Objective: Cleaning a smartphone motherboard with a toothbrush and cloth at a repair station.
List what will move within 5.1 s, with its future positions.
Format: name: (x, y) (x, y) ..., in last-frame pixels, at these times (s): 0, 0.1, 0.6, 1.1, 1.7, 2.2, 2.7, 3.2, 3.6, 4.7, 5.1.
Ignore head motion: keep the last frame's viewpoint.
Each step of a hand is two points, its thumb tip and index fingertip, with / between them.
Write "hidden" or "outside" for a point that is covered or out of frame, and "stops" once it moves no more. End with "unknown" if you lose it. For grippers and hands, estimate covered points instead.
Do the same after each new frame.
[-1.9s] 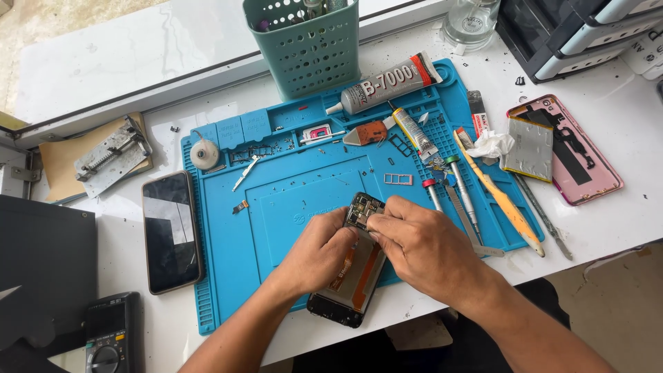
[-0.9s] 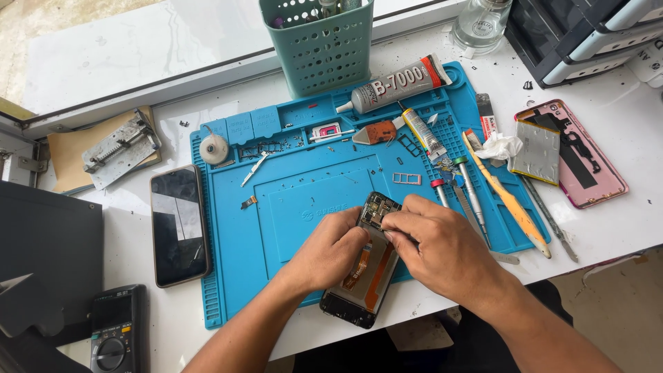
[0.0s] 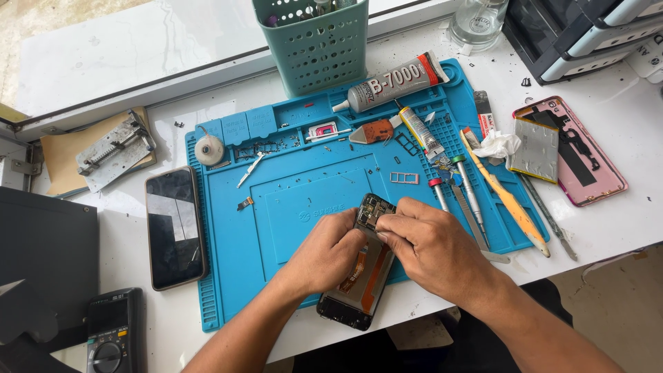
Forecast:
opened smartphone with exposed motherboard: (362, 263) (362, 263) (362, 260) (360, 251) (361, 252) (364, 255) (362, 248) (360, 247) (359, 248) (363, 254) (363, 255)
red-capped precision screwdriver: (441, 200) (441, 200) (441, 200) (441, 200) (441, 200) (441, 200) (424, 250) (518, 199) (503, 198) (488, 197) (488, 197)
metal tweezers: (490, 256) (490, 256) (420, 238) (496, 180) (478, 184) (474, 185) (488, 209) stops
left hand: (357, 231)/(366, 245) (358, 231)/(367, 244) (359, 230)/(357, 241) (352, 216)/(373, 215) (352, 216)/(373, 219) (357, 222)/(370, 237) (351, 212)/(373, 210) (346, 211)/(363, 210) (348, 211)/(364, 217) (356, 216)/(374, 225) (359, 217)/(377, 226)
right hand: (386, 231)/(374, 231) (385, 229)/(373, 230) (386, 232)/(379, 222) (481, 163)/(477, 162) (456, 211)/(456, 217) (457, 211)/(463, 214) (414, 257)/(428, 246) (514, 209)/(521, 216) (484, 218)/(483, 215) (459, 199)/(467, 201) (458, 202)/(466, 207)

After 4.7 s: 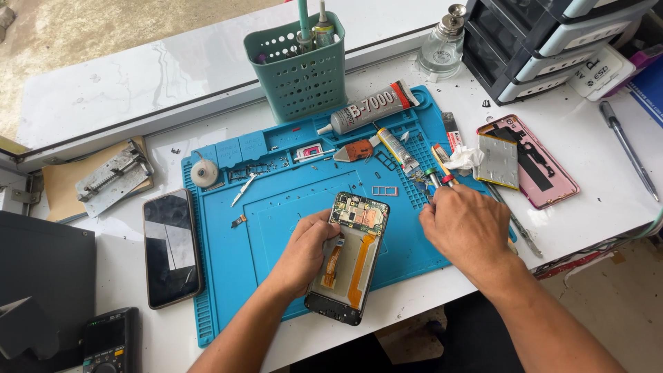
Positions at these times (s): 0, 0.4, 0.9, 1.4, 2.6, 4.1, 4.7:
flat metal scalpel: (430, 202) (424, 205) (419, 220) (366, 213) (337, 226) (342, 226) (347, 224)
left hand: (340, 223)/(357, 231) (343, 224)/(360, 232) (336, 221)/(357, 220) (335, 220)/(352, 217) (331, 220)/(350, 224) (333, 224)/(348, 231) (335, 229)/(346, 238)
right hand: (434, 207)/(441, 208) (432, 209)/(441, 213) (451, 228)/(458, 241) (414, 223)/(414, 225) (381, 246)/(379, 258) (380, 249)/(381, 264) (379, 250)/(388, 271)

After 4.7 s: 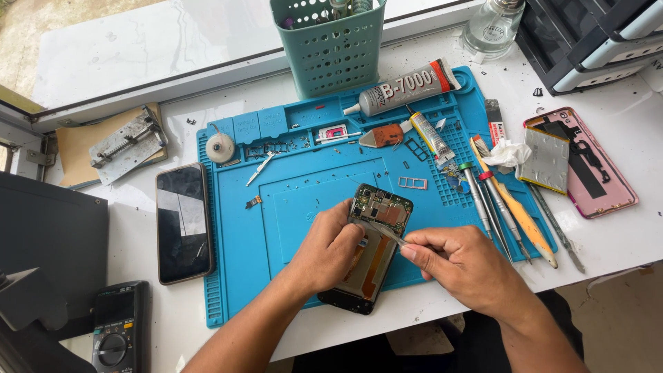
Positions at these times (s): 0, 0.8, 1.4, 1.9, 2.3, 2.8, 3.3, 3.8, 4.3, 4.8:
right hand: (405, 249)/(412, 272) (403, 250)/(407, 269) (401, 244)/(400, 263) (406, 246)/(401, 263) (406, 245)/(403, 264) (396, 246)/(394, 261) (394, 252)/(398, 254) (394, 250)/(401, 250) (393, 250)/(402, 247) (391, 249)/(399, 244)

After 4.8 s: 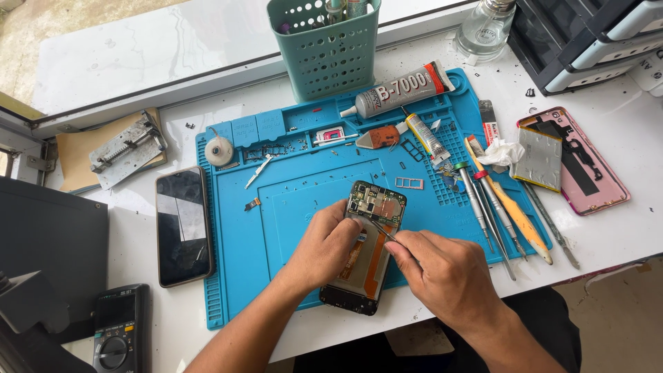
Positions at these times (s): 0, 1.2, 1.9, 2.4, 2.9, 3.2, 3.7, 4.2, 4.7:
opened smartphone with exposed motherboard: (365, 249) (365, 248) (365, 250) (365, 248) (361, 236) (364, 242) (366, 245) (365, 239) (365, 236)
left hand: (356, 219)/(364, 230) (356, 217)/(370, 227) (357, 218)/(371, 228) (356, 220)/(370, 226) (356, 203)/(345, 178) (373, 213)/(369, 187) (372, 211)/(376, 214) (368, 209)/(371, 215) (367, 206)/(364, 217)
right hand: (389, 248)/(397, 243) (383, 249)/(386, 236) (379, 246)/(385, 239) (396, 243)/(400, 240) (403, 246)/(400, 240) (397, 249)/(394, 235) stops

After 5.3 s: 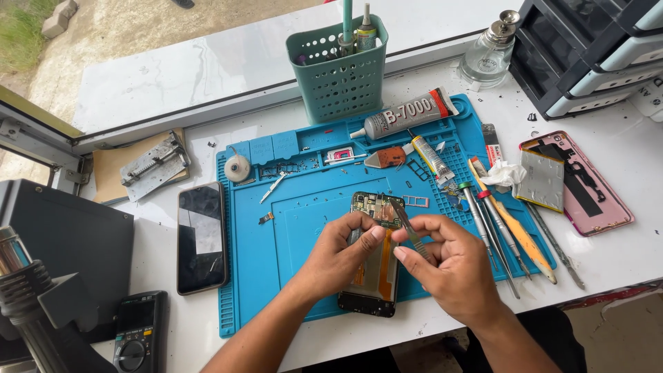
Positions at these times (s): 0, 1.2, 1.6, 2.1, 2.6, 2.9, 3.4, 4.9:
opened smartphone with exposed motherboard: (373, 255) (369, 253) (370, 252) (369, 252) (367, 253) (366, 254) (367, 254) (352, 237)
flat metal scalpel: (413, 237) (459, 221) (581, 204) (551, 201) (469, 233) (453, 222) (454, 222) (463, 234)
left hand: (381, 229)/(380, 240) (381, 236)/(368, 187) (382, 235)/(351, 176) (376, 227)/(352, 182) (360, 214)/(362, 193) (359, 215)/(368, 200) (360, 217)/(367, 197) (327, 205)/(355, 207)
right hand: (399, 251)/(405, 230) (443, 238)/(439, 227) (561, 197)/(567, 194) (527, 204)/(525, 189) (459, 239)/(468, 212) (456, 234)/(455, 215) (456, 237)/(462, 232) (519, 228)/(521, 217)

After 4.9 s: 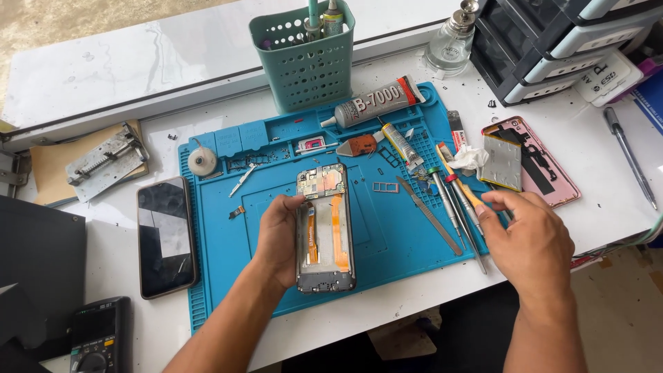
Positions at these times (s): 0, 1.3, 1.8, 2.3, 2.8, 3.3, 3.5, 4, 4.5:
opened smartphone with exposed motherboard: (325, 228) (348, 248) stops
yellow toothbrush: (474, 201) (439, 211) (405, 226) (394, 236) (396, 218) (528, 67) (525, 29) (504, 25) (505, 31)
left hand: (299, 197)/(327, 197) (348, 217)/(378, 216) (362, 226)/(369, 216) (368, 235)/(378, 226) (365, 232)/(376, 224) (365, 229)/(369, 218) (366, 231)/(373, 220) stops
right hand: (483, 210)/(484, 200) (414, 251)/(398, 224) (380, 260)/(368, 230) (384, 260)/(370, 236) (396, 255)/(386, 225) (540, 95)/(540, 69) (541, 48)/(531, 31) (531, 53)/(514, 42) (523, 53)/(507, 35)

